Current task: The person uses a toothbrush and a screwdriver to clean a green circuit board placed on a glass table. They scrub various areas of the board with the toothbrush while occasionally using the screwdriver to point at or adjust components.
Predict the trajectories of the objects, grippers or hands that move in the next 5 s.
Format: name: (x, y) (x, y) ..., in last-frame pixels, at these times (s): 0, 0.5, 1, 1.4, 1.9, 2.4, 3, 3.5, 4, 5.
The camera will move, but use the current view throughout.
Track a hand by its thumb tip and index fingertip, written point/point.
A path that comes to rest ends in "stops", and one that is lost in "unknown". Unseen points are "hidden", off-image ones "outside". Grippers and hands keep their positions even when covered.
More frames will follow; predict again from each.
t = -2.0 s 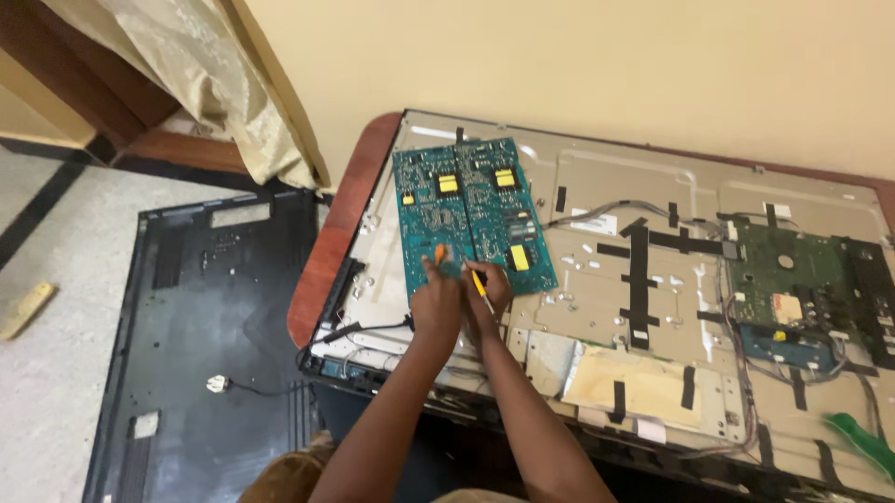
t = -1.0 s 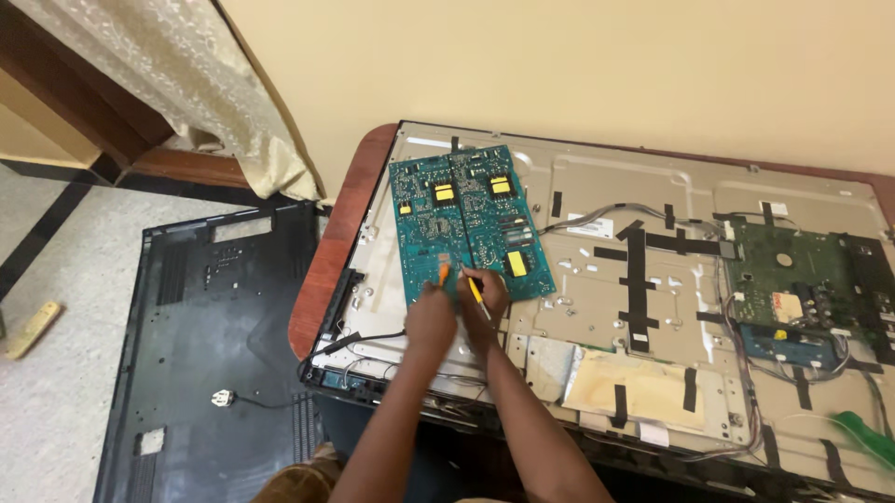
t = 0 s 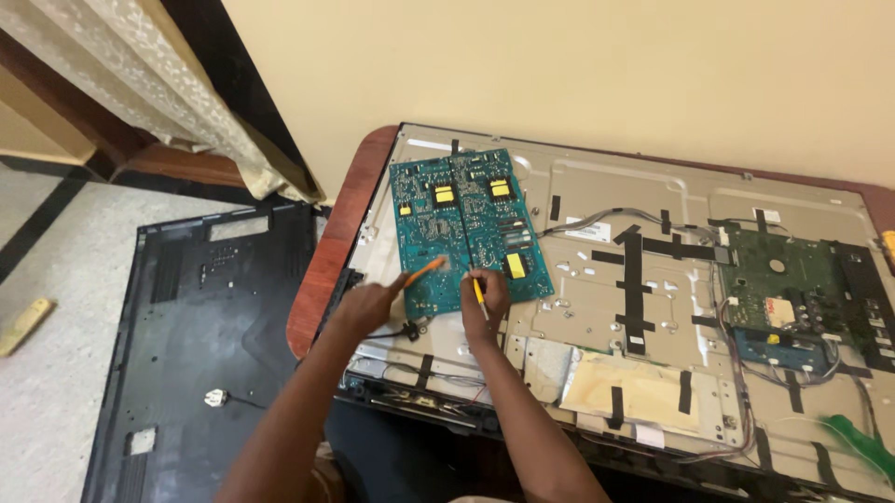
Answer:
orange toothbrush: (421, 272) (438, 268) (434, 270) (432, 263) (430, 270) (430, 267) (422, 280) (405, 261) stops
left hand: (383, 302)/(406, 271) (405, 294)/(428, 265) (408, 290)/(419, 268) (426, 297)/(419, 267) (416, 306)/(417, 275) (418, 307)/(417, 274) (408, 328)/(416, 288) (393, 312)/(390, 275) (395, 304)/(392, 274) (396, 302)/(392, 274)
right hand: (468, 278)/(473, 275) (467, 280)/(474, 277) (472, 278)/(478, 276) (468, 278)/(476, 276) (467, 276)/(475, 273) (469, 274)/(477, 273) (465, 275)/(470, 270) (454, 283)/(455, 277) stops

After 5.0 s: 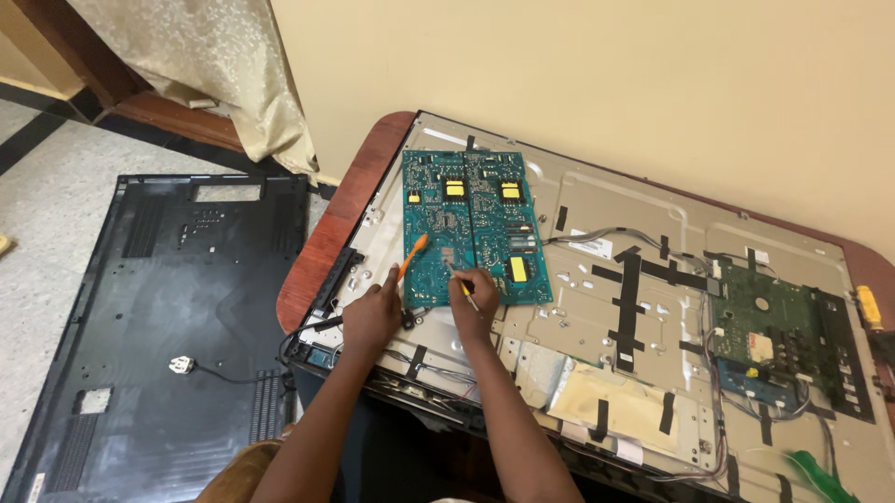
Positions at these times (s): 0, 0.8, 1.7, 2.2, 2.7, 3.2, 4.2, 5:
orange toothbrush: (411, 256) (411, 254) (408, 232) (431, 238) stops
yellow screwdriver: (467, 292) (461, 290) (484, 268) (489, 267) (491, 267) (487, 267) (503, 271) (469, 283)
left hand: (394, 294)/(394, 265) (395, 293)/(394, 265) (400, 267)/(389, 270) (417, 265)/(412, 240) (417, 266)/(411, 244) (417, 267)/(410, 243) (416, 267)/(410, 243) (420, 266)/(400, 242)
right hand: (455, 278)/(457, 273) (453, 280)/(454, 277) (468, 268)/(462, 259) (466, 265)/(469, 260) (466, 267)/(469, 264) (464, 268)/(467, 265) (485, 257)/(487, 246) (453, 265)/(457, 262)

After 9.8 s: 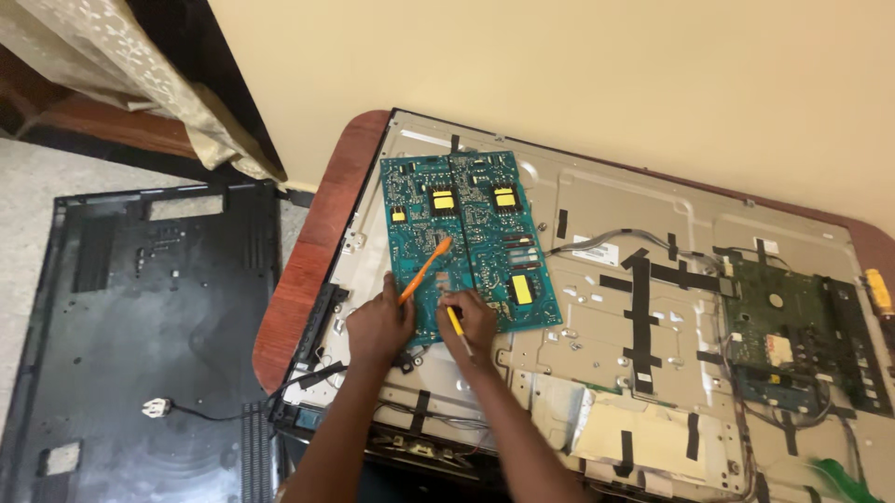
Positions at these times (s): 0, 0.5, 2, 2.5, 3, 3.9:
orange toothbrush: (424, 270) (435, 301) (419, 300) (419, 298) (410, 294) (411, 283)
yellow screwdriver: (454, 321) (478, 326) (468, 323) (474, 321) (470, 322) (465, 324)
left hand: (410, 300)/(387, 275) (402, 338)/(412, 293) (382, 319)/(414, 301) (376, 324)/(409, 300) (370, 312)/(403, 294) (365, 306)/(402, 287)
right hand: (445, 304)/(447, 300) (463, 303)/(469, 301) (460, 306)/(464, 299) (460, 304)/(466, 294) (461, 306)/(464, 297) (459, 317)/(463, 302)

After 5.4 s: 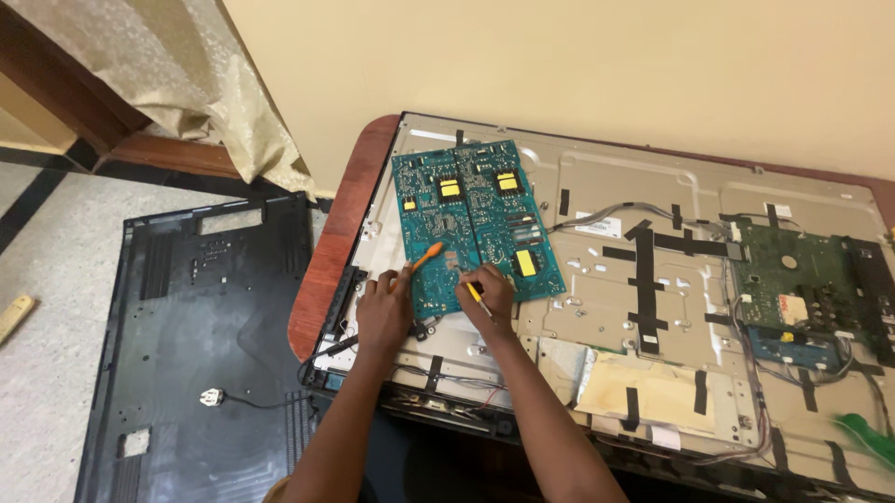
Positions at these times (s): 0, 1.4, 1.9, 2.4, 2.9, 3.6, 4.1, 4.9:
yellow screwdriver: (474, 293) (472, 291) (502, 267) (499, 243) (501, 255) (497, 254) (501, 253) (504, 250)
right hand: (460, 282)/(464, 279) (458, 283)/(460, 279) (475, 262)/(477, 260) (476, 253)/(474, 250) (473, 261)/(473, 259) (472, 258)/(473, 257) stops

